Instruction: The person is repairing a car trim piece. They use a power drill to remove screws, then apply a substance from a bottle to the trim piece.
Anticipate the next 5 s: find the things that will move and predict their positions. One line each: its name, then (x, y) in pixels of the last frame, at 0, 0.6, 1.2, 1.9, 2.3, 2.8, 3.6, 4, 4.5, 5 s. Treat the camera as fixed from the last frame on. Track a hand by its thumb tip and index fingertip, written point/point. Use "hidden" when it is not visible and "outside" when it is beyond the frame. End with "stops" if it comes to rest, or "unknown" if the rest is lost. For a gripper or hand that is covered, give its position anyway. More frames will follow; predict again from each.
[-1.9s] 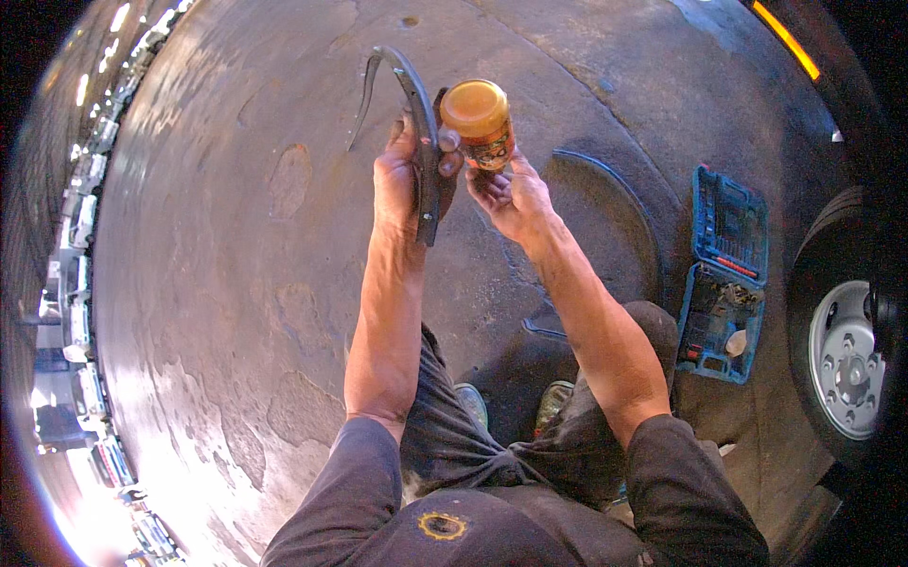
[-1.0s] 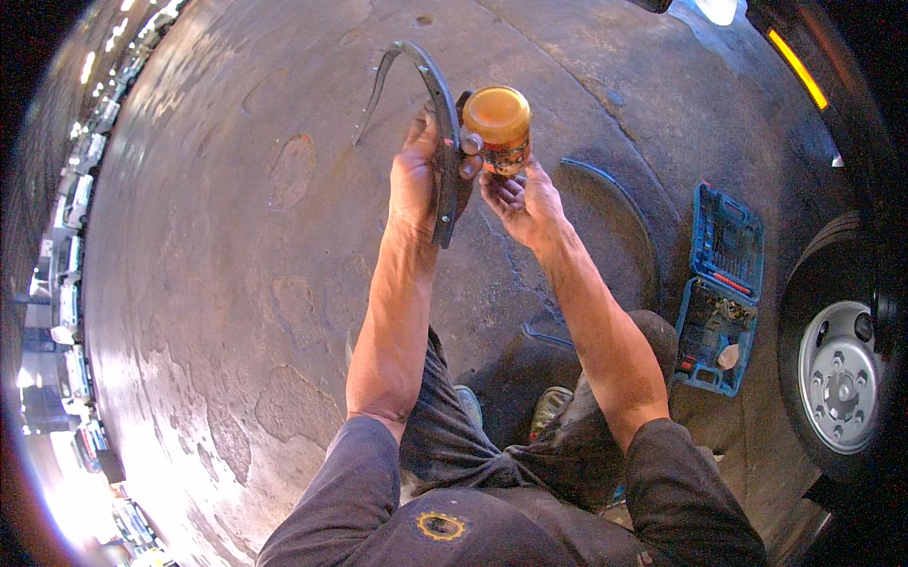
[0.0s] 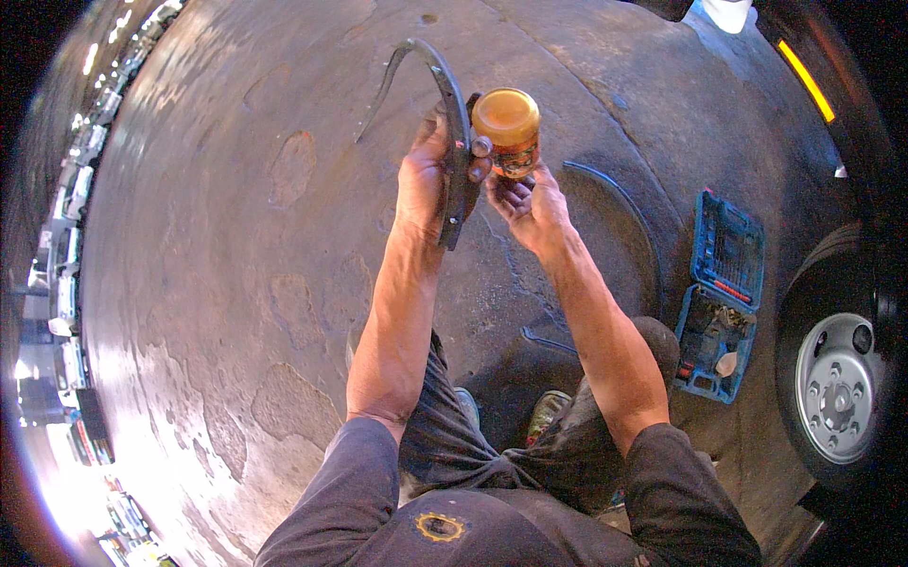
curved black trim piece: (441, 69) (435, 67) (436, 69) (439, 64) (440, 65) (440, 60) (472, 107) (476, 121) (468, 126) (466, 130)
plastic bottle with orange label: (508, 132) (510, 132) (507, 132) (523, 131) (528, 130) (537, 131) (579, 212) (593, 232) stops
left hand: (433, 114)/(458, 104) (438, 117)/(460, 112) (436, 120)/(458, 113) (445, 120)/(466, 110) (451, 121)/(472, 112) (458, 121)/(477, 115) (458, 167)/(474, 171) (464, 180)/(479, 188) stops
right hand: (534, 154)/(506, 169) (543, 153)/(521, 160) (542, 150)/(523, 159) (551, 150)/(531, 159) (558, 150)/(538, 156) (558, 150)/(539, 156) (606, 188)/(629, 170) (607, 224)/(628, 199) (612, 226)/(616, 202) (607, 228)/(621, 211)

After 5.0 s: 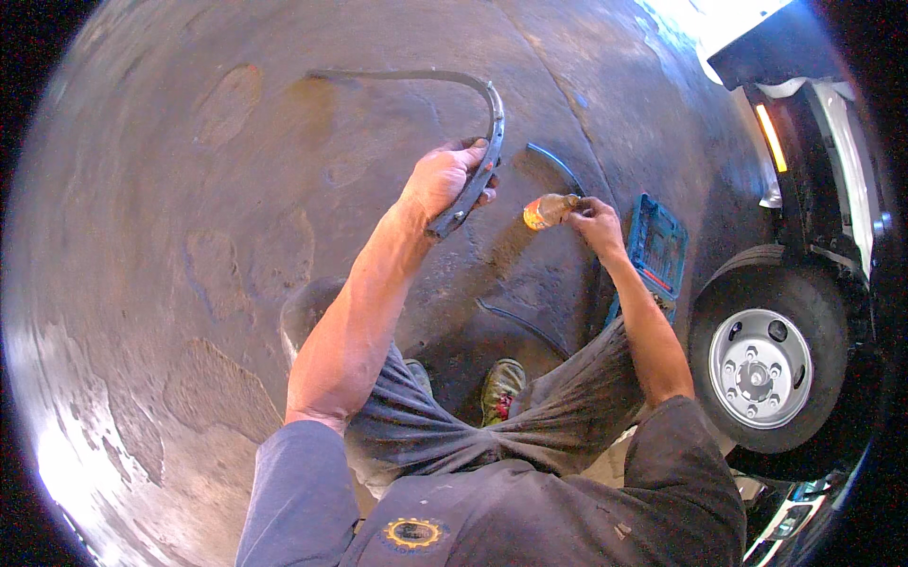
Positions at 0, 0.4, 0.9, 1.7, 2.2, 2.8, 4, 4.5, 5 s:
left hand: (478, 140)/(491, 148) (478, 141)/(490, 151) (485, 152)/(495, 155) (483, 164)/(490, 160) (484, 169)/(489, 163) (483, 173)/(489, 167) (481, 172)/(488, 162) (479, 168)/(482, 155) (478, 164)/(488, 157)
right hand: (569, 211)/(580, 198) (651, 168)/(653, 131) (543, 196)/(519, 153) (522, 221)/(497, 178) (517, 207)/(505, 158) (529, 186)/(511, 147) (520, 242)/(502, 198) (502, 227)/(490, 196) (493, 275)/(475, 220)

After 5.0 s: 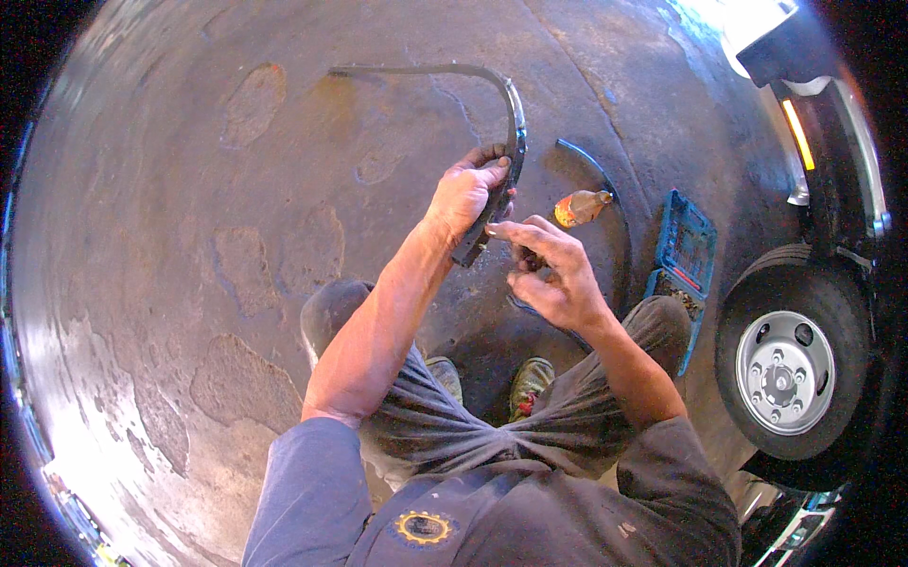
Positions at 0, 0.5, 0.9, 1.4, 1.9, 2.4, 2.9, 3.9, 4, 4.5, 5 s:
curved black trim piece: (509, 88) (509, 91) (502, 93) (504, 93) (503, 95) (493, 98) (494, 100) (490, 146) (485, 161) (504, 153) (502, 151)
left hand: (504, 163)/(514, 156) (503, 152)/(514, 156) (499, 153)/(510, 154) (501, 154)/(512, 156) (503, 159)/(510, 159) (494, 155)/(501, 153) (494, 156)/(504, 153) (477, 202)/(497, 205) (473, 201)/(494, 204) (471, 205)/(490, 204) (474, 208)/(491, 210)
right hand: (518, 274)/(500, 220) (521, 274)/(504, 223) (496, 301)/(481, 247) (518, 281)/(499, 238) (526, 272)/(511, 231) (504, 292)/(487, 249) (517, 266)/(500, 216) (509, 236)/(497, 191) (504, 240)/(492, 196) (521, 228)/(497, 198) (529, 235)/(510, 203)

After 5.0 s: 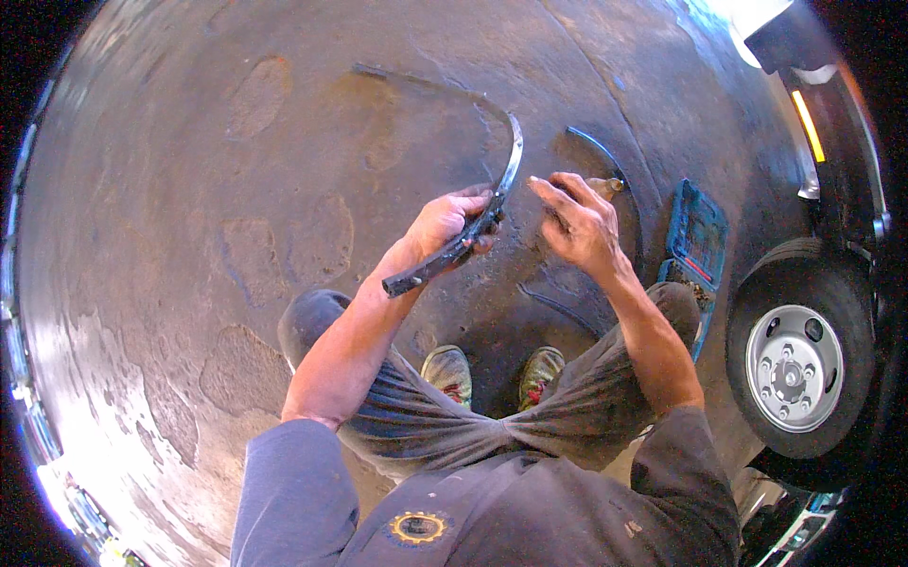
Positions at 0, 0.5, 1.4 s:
curved black trim piece: (516, 137) (517, 136) (494, 187)
right hand: (543, 222)/(525, 189) (537, 240)/(519, 211) (505, 248)/(529, 191)

